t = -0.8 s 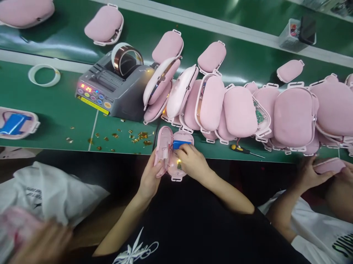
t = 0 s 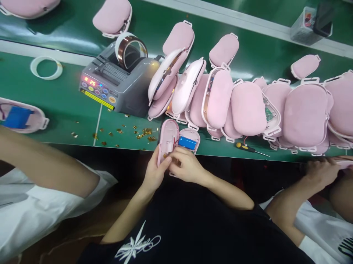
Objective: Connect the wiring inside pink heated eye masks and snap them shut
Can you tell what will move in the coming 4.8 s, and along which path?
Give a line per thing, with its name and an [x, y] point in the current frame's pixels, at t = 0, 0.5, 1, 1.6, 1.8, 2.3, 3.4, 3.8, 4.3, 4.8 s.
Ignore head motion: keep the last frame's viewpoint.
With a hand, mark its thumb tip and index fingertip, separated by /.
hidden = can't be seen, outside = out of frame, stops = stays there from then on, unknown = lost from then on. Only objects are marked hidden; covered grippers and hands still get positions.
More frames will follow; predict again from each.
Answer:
pink heated eye mask: [177, 146] [177, 147] [178, 149] [180, 149] [180, 148] [181, 149] [179, 150] [182, 150] stops
left hand: [169, 155]/[167, 142] [168, 153]/[167, 142] [171, 160]/[169, 144] [176, 165]/[172, 144] [176, 165]/[172, 144] [176, 165]/[172, 146] [174, 167]/[169, 148] [174, 167]/[168, 149] [177, 171]/[170, 150] [178, 171]/[170, 150]
right hand: [167, 160]/[170, 165] [189, 157]/[183, 154] [186, 161]/[182, 160] [186, 162]/[183, 163] [186, 162]/[185, 163] [187, 163]/[188, 166] [188, 163]/[185, 162] [187, 164]/[187, 163] [191, 164]/[189, 165] [189, 161]/[186, 160]

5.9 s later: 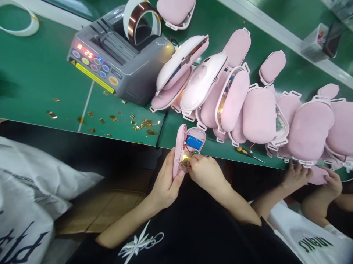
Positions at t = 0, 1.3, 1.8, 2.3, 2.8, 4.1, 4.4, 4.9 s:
left hand: [181, 170]/[176, 147] [180, 169]/[173, 146] [180, 171]/[174, 148] [180, 169]/[175, 147] [174, 166]/[172, 146] [177, 167]/[178, 148] [180, 168]/[181, 147] [180, 167]/[180, 146]
right hand: [191, 164]/[190, 163] [190, 161]/[189, 162] [192, 163]/[189, 163] [191, 159]/[187, 158] [184, 148]/[177, 143] [190, 160]/[184, 158] [190, 162]/[186, 162] [192, 161]/[189, 161]

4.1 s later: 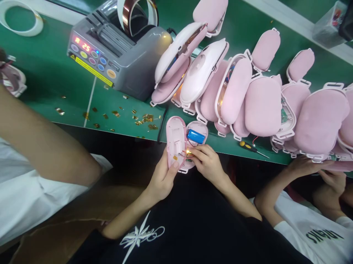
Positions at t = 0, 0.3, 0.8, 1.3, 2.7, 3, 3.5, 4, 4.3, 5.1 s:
pink heated eye mask: [185, 144] [187, 143] [187, 143] [190, 140] [193, 141] stops
left hand: [177, 161]/[178, 142] [180, 161]/[180, 141] [180, 160]/[180, 140] [184, 155]/[184, 132] [187, 154]/[186, 131] stops

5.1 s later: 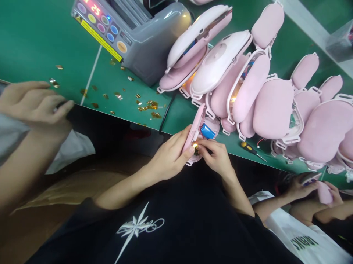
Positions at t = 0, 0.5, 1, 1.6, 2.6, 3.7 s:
left hand: [194, 147]/[195, 126] [195, 148]/[194, 126] [194, 148]/[194, 127] [193, 149]/[195, 127] [195, 157]/[195, 134] [192, 155]/[195, 133]
right hand: [198, 146]/[192, 145] [198, 148]/[194, 148] [199, 148]/[195, 149] [199, 147]/[194, 147] [201, 150]/[197, 150] [199, 151]/[197, 151]

